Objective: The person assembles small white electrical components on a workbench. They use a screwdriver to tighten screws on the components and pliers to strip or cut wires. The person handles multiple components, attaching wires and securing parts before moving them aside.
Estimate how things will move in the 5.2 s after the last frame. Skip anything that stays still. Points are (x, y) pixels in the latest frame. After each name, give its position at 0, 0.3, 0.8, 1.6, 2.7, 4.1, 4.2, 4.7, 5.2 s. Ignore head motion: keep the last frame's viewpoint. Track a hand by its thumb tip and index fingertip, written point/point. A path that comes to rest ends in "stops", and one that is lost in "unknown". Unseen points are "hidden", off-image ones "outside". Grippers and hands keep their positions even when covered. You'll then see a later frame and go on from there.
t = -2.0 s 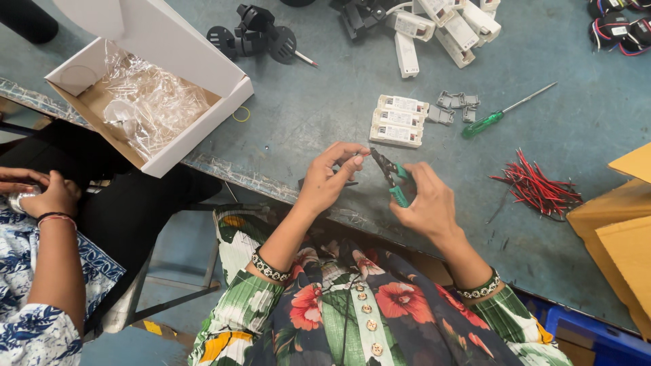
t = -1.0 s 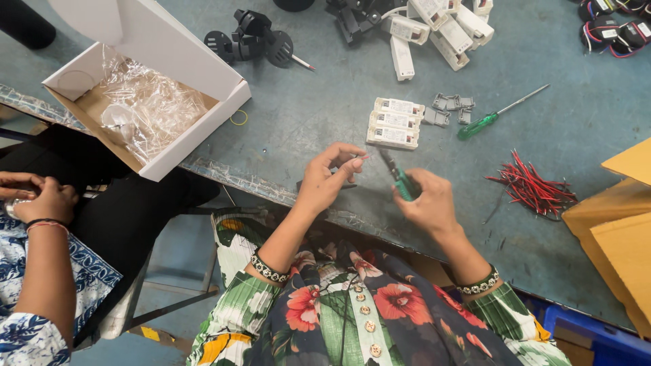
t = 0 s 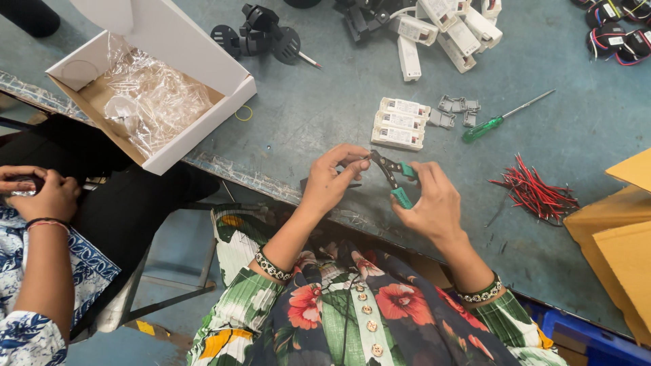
green-handled wire stripper: (393, 176) (393, 176) (398, 178) (469, 167) (463, 171) stops
green-handled screwdriver: (500, 118) (500, 118) (500, 118) (500, 118) (495, 122) (542, 139) (532, 157) (457, 165) (445, 166)
white rectangular LED driver: (398, 137) (398, 137) (398, 137) (398, 137) (397, 189) stops
white rectangular LED driver: (401, 122) (401, 122) (401, 122) (401, 122) (399, 172) stops
white rectangular LED driver: (405, 108) (405, 108) (405, 108) (405, 108) (398, 155) stops
black track adapter with short cable: (305, 185) (305, 185) (304, 185) (307, 185) (307, 188) (306, 170) stops
left hand: (367, 164)/(368, 156) (366, 165)/(367, 157) (366, 165)/(366, 157) (367, 168)/(366, 162) (374, 181)/(373, 175) (373, 190)/(369, 185) stops
right hand: (395, 196)/(409, 166) (397, 196)/(408, 166) (401, 193)/(412, 172) (442, 183)/(469, 156) (474, 150)/(467, 131) (569, 139)/(567, 134) (610, 148)/(581, 150) (570, 129)/(512, 155) (537, 133)/(490, 157)

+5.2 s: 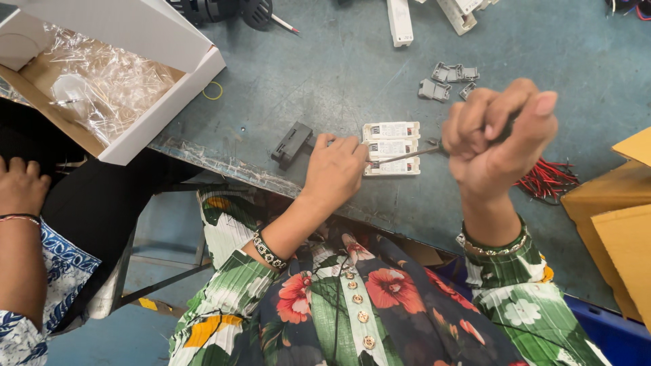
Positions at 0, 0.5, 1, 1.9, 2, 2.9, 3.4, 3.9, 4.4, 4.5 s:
green-handled screwdriver: (440, 148) (428, 158) (427, 158) (428, 153) (429, 153) (425, 154) (425, 152) (422, 153) stops
right hand: (557, 104)/(496, 132) (521, 124)/(478, 157) (513, 126)/(471, 162) (515, 120)/(473, 158) (515, 119)/(473, 158) (506, 121)/(468, 158) (505, 118)/(468, 155) (502, 121)/(465, 157) (490, 116)/(460, 155) (488, 114)/(460, 153)

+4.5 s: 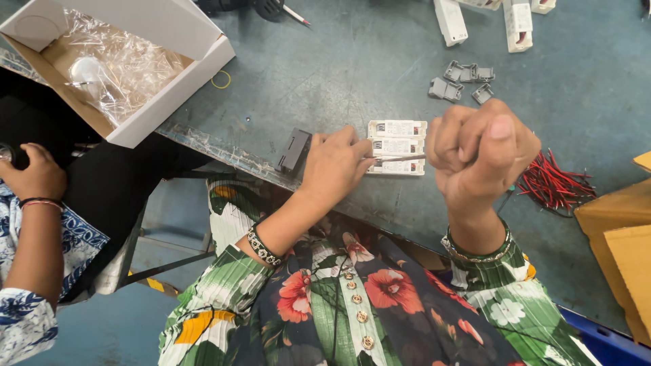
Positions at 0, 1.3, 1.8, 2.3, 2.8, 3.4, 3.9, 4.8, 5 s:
green-handled screwdriver: (425, 157) (420, 163) (420, 165) (438, 162) (430, 160) (432, 161) stops
left hand: (372, 163)/(366, 153) (375, 164)/(373, 157) (377, 167)/(371, 162) (376, 165)/(367, 162) (374, 165)/(370, 159) (370, 162)/(370, 154) (367, 170)/(372, 164) (367, 164)/(359, 157) (360, 160)/(352, 159)
right hand: (501, 120)/(470, 158) (493, 136)/(463, 172) (494, 140)/(464, 173) (531, 129)/(490, 163) (515, 121)/(481, 160) (517, 126)/(480, 164) (510, 133)/(478, 170) (510, 138)/(480, 173) (508, 138)/(478, 173)

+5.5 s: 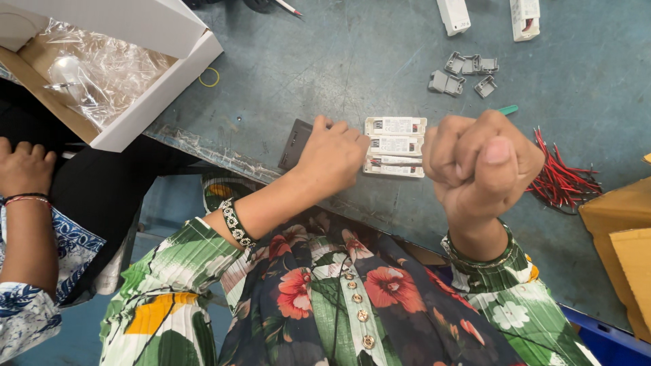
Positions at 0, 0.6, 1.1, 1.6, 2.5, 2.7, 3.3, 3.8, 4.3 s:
green-handled screwdriver: (421, 165) (418, 163) (432, 155) (435, 156) (412, 160) (426, 156) (554, 73) stops
white rectangular LED driver: (395, 168) (395, 168) (397, 163) (399, 164) (397, 163) (400, 162) (404, 166) (409, 171) (405, 172)
black track adapter with short cable: (296, 144) (300, 149) (299, 145) (299, 147) (301, 156) (302, 156) (306, 151) (325, 122) (311, 141)
small gray plastic terminal cover: (454, 86) (454, 86) (454, 86) (454, 86) (454, 86) (454, 86) (454, 86) (462, 90) (404, 170)
left hand: (358, 162)/(358, 149) (359, 161)/(361, 153) (356, 157)/(358, 149) (356, 157)/(360, 151) (362, 165)/(364, 158) (363, 162)/(364, 155) (373, 157)/(369, 148) (361, 157)/(359, 149) (392, 185)/(390, 173)
right hand: (497, 142)/(470, 175) (495, 130)/(464, 167) (533, 116)/(493, 154) (536, 114)/(495, 153) (480, 130)/(458, 167) (532, 120)/(492, 151) (483, 94)/(492, 86) (463, 101)/(464, 96) (407, 178)/(410, 152)

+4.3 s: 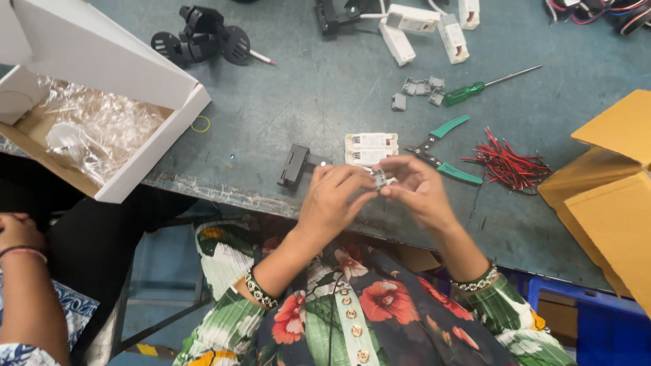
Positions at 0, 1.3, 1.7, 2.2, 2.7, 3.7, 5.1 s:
black track adapter with short cable: (295, 167) (296, 160) (301, 147) (301, 153) (304, 154) stops
small gray plastic terminal cover: (380, 178) (368, 171) (363, 179) (360, 181) (361, 181) (365, 180) (365, 175)
left hand: (373, 195)/(369, 185) (352, 168)/(357, 162) (350, 173)/(353, 170) (347, 190)/(353, 170) (349, 189)/(360, 165) (356, 188)/(355, 173) (358, 183)/(357, 171)
right hand: (385, 189)/(383, 166) (372, 179)/(376, 158) (367, 189)/(371, 166) (362, 191)/(365, 168) (366, 194)/(369, 174) (375, 193)/(376, 166) (367, 194)/(372, 171)

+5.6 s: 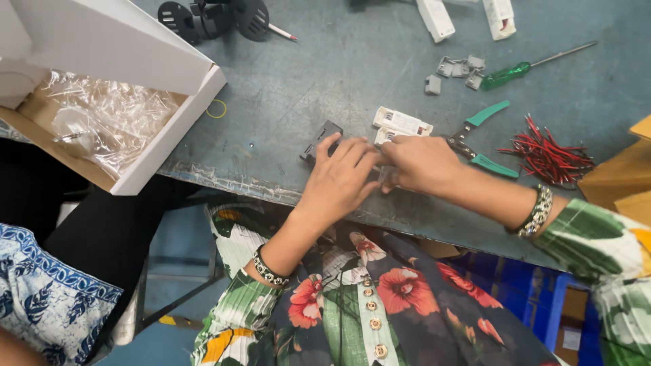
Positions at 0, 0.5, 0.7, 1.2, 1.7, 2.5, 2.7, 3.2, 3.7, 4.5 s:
white rectangular LED driver: (391, 175) (396, 176) (394, 174) (392, 176) (393, 176) (388, 177) (389, 178) (390, 181) (390, 180) (394, 7)
black track adapter with short cable: (320, 142) (310, 157) (309, 161) (311, 159) (311, 158) (309, 156) (309, 156) (310, 156) (311, 155) outside
small gray plastic terminal cover: (386, 173) (386, 173) (387, 171) (384, 174) (385, 174) (381, 175) (382, 176) (383, 179) (384, 176) outside
left hand: (375, 183)/(376, 158) (371, 182)/(365, 178) (371, 180)/(366, 175) (370, 182)/(365, 178) (369, 184)/(365, 177) (369, 182)/(364, 175) (368, 183)/(364, 175) (370, 184)/(364, 177) (370, 186)/(366, 174) (352, 163)/(337, 142)
right hand: (385, 189)/(391, 159) (384, 184)/(389, 163) (380, 184)/(385, 160) (377, 186)/(380, 169) (374, 182)/(380, 172) (372, 185)/(380, 170) (372, 185)/(381, 169) (369, 192)/(381, 170) (369, 188)/(380, 172) outside

